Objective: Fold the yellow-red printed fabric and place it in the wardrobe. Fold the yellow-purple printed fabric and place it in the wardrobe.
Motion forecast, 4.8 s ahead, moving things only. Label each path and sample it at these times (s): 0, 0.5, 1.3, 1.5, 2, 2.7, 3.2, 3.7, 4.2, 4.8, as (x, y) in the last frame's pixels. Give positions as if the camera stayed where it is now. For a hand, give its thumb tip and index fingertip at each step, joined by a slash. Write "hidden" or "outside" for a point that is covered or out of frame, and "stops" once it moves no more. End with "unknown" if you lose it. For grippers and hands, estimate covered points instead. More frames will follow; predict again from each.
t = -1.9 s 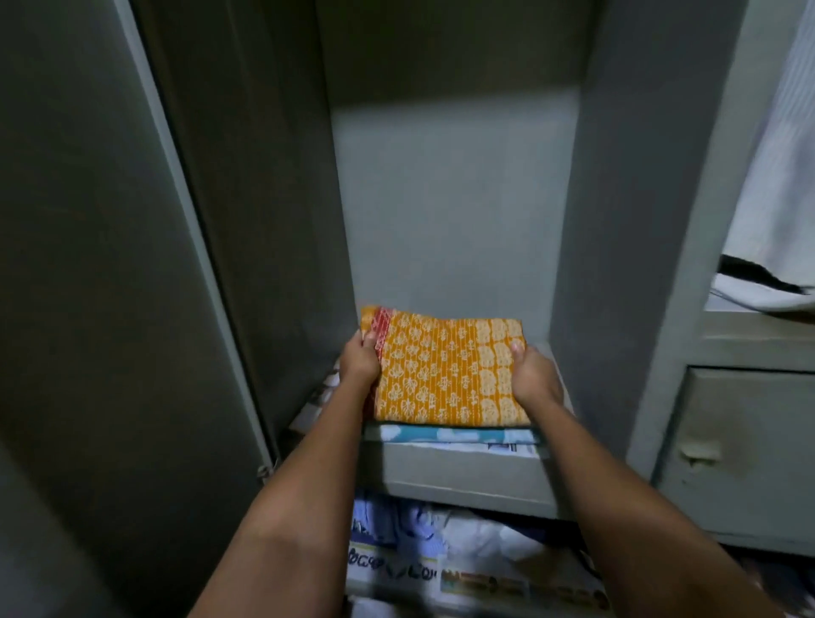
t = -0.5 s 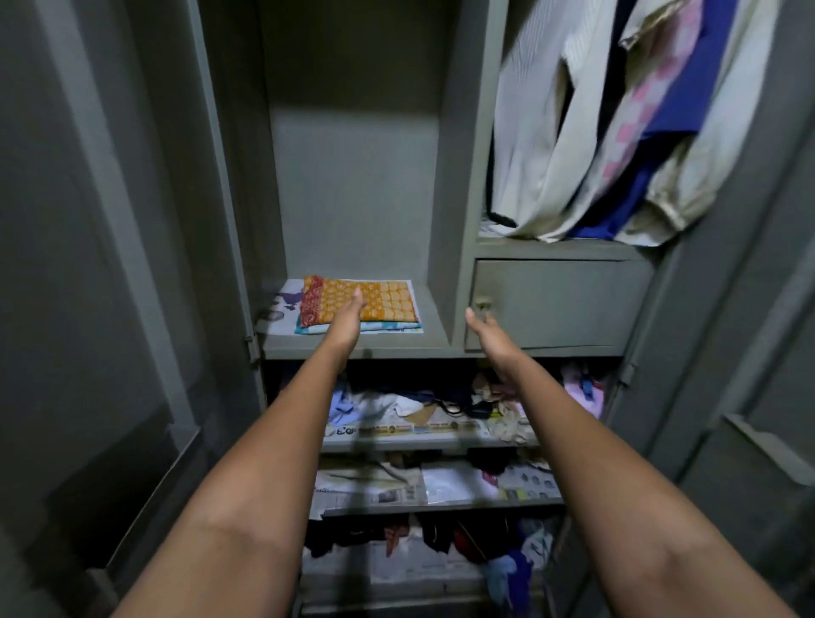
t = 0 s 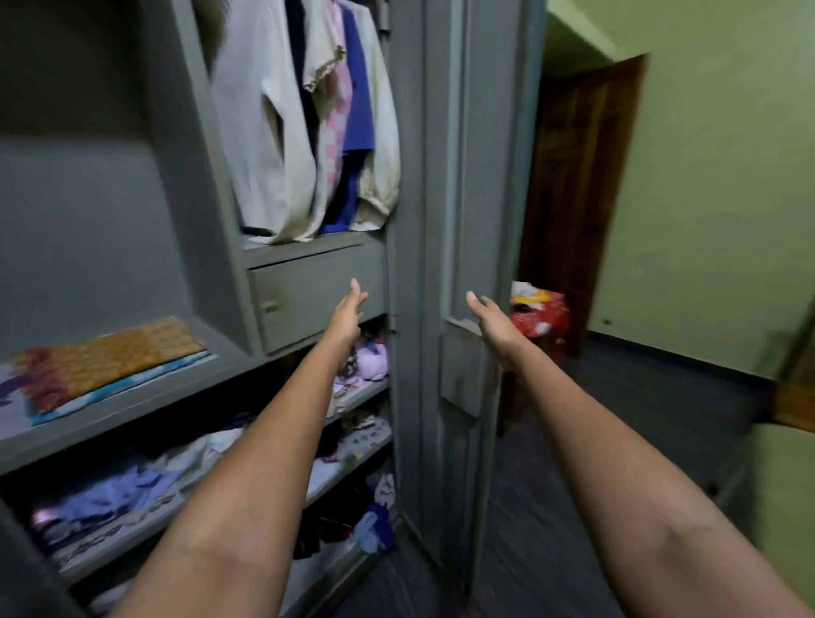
left hand: (354, 283)/(361, 291) (570, 289)/(576, 294) (692, 229)/(684, 238) (691, 232)/(684, 239) (719, 200)/(710, 206) outside outside outside outside outside
right hand: (466, 288)/(476, 295) (759, 331)/(761, 344) outside (804, 250)/(806, 269) (802, 223)/(810, 233) outside outside outside outside outside

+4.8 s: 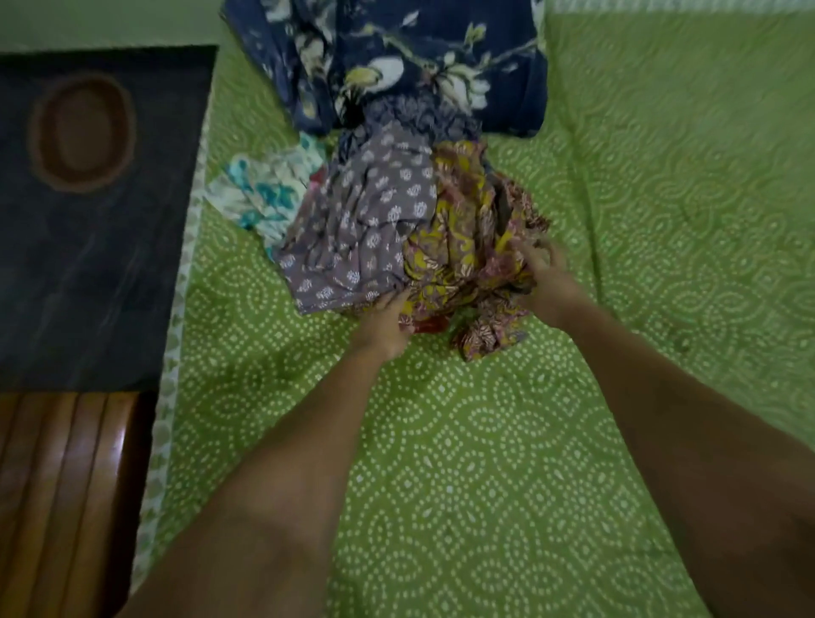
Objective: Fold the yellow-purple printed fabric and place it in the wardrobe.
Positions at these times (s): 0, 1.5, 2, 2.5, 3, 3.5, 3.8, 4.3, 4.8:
yellow-purple floral fabric: (474, 245) hidden hidden hidden hidden outside (52, 580) (148, 543) outside

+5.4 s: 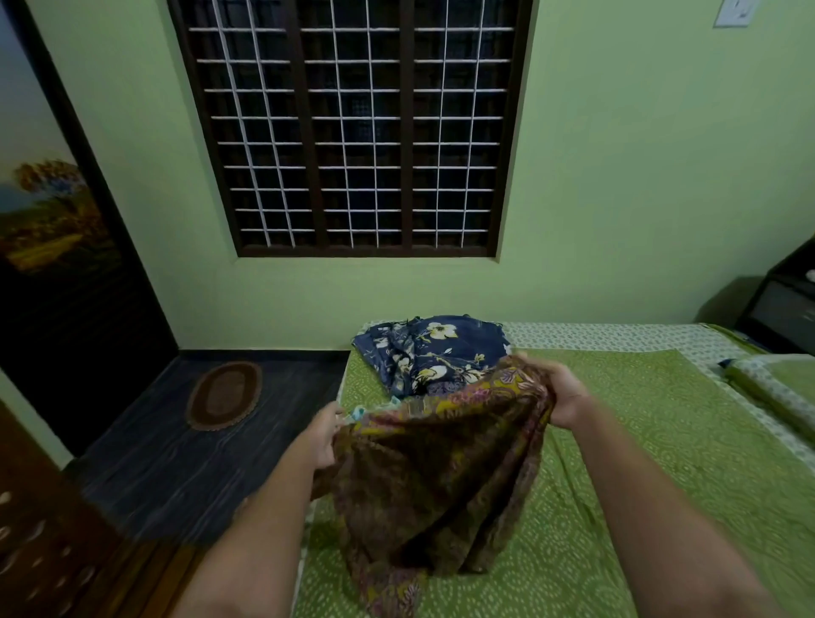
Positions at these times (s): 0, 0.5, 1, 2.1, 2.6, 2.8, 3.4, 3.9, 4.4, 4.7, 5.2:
yellow-purple floral fabric: (433, 478) (428, 541) (428, 455) (437, 438) (460, 391) (482, 329) (523, 370) (441, 370) (423, 389) (490, 440) outside
left hand: (351, 404)/(358, 422) (319, 485)/(313, 498) (282, 339)/(289, 350) (309, 332)/(308, 334) (286, 246)/(293, 250) (313, 152)/(328, 156) (505, 193)/(517, 177) (421, 193)/(428, 197) (386, 261)/(394, 263) (441, 274)/(442, 283) (712, 448)/(692, 444)
right hand: (509, 363)/(501, 371) (531, 428)/(532, 440) (557, 331)/(553, 346) (558, 330)/(577, 332) (646, 245)/(633, 253) (718, 160)/(699, 165) (505, 190)/(500, 185) (475, 288)/(484, 267) (516, 323)/(528, 329) (631, 301)/(634, 299) outside

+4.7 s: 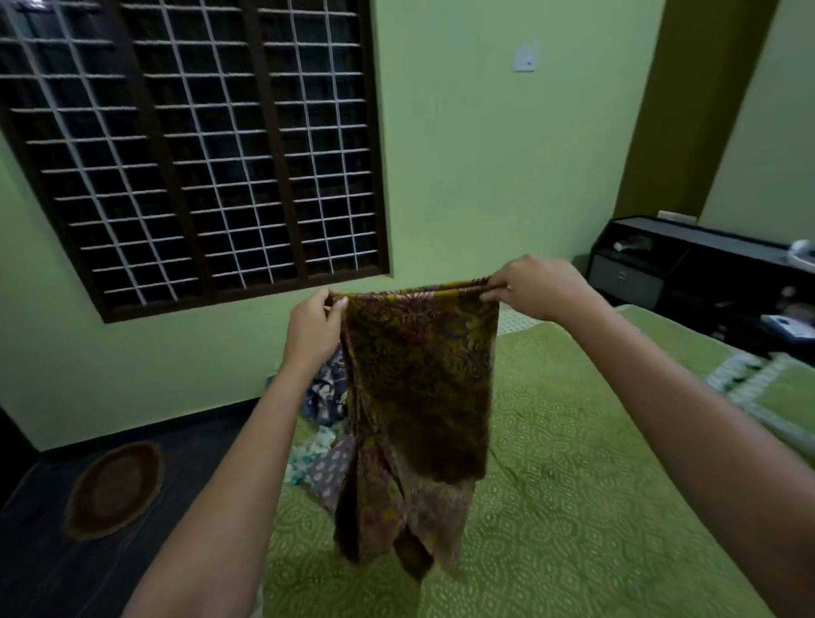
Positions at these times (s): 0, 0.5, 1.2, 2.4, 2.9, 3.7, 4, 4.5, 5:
yellow-purple floral fabric: (415, 420) (640, 506) (667, 465) (563, 460) (592, 536) (591, 536) (585, 531) (591, 542) (594, 528)
left hand: (346, 293)/(348, 301) (560, 375)/(549, 377) (587, 346)/(585, 345) (575, 555)/(581, 549) outside (584, 495)/(570, 476) outside (537, 498)/(521, 528) (465, 504)/(468, 510)
right hand: (488, 286)/(491, 284) (738, 388)/(727, 379) (704, 340)/(695, 337) (655, 557)/(652, 559) (651, 591)/(655, 602) (589, 488)/(591, 473) (651, 613)/(638, 584) (601, 526)/(607, 528) (560, 534)/(567, 523)

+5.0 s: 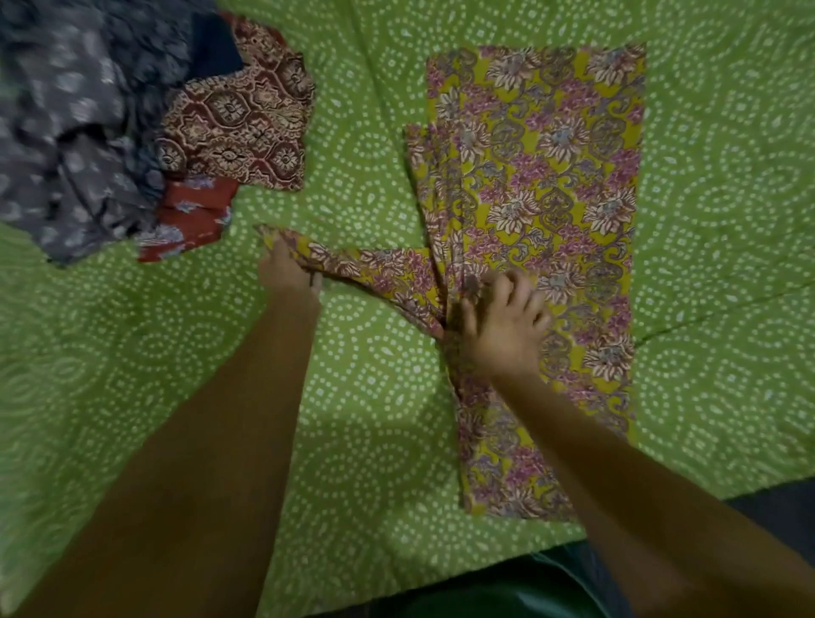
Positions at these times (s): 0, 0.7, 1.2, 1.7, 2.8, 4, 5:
yellow-purple floral fabric: (537, 283) (525, 280) (523, 280) (522, 274) (516, 277) (518, 274) (525, 282)
left hand: (284, 239)/(298, 244) (297, 246)/(287, 262) (335, 284)/(339, 315) (323, 303)/(278, 287) (237, 315)/(226, 321) (352, 251)/(324, 205) (287, 331)/(280, 287)
right hand: (458, 304)/(485, 277) (397, 317)/(394, 277) (350, 312)/(348, 295) (352, 354)/(323, 327) (360, 361)/(351, 331) (347, 214)/(349, 204) (414, 337)/(400, 303)

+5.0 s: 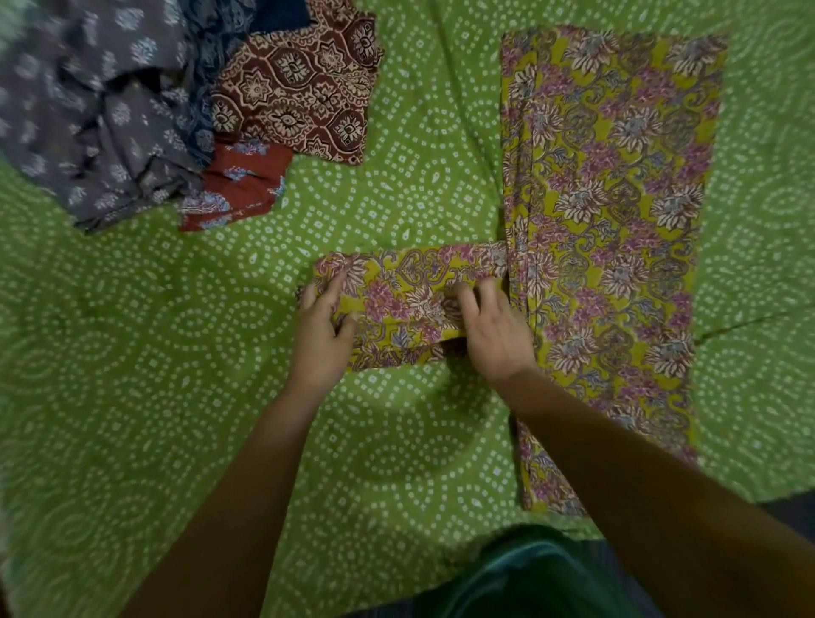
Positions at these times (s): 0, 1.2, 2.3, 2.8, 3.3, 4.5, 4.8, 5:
yellow-purple floral fabric: (605, 274) (642, 288) (598, 214) (615, 190) (592, 264) (594, 194) (604, 196) (605, 199)
left hand: (350, 314)/(345, 266) (697, 385)/(674, 339) (505, 302)/(513, 314) (561, 220)/(536, 229) (517, 377)/(510, 394) (522, 197)/(532, 219) (519, 225)/(518, 222) (541, 249)/(509, 278)
right hand: (478, 327)/(465, 291) (713, 305)/(667, 319) (666, 329)/(658, 334) (698, 234)/(645, 274) (675, 383)/(664, 390) (662, 224)/(657, 230) (670, 248)/(660, 239) (704, 267)/(704, 264)

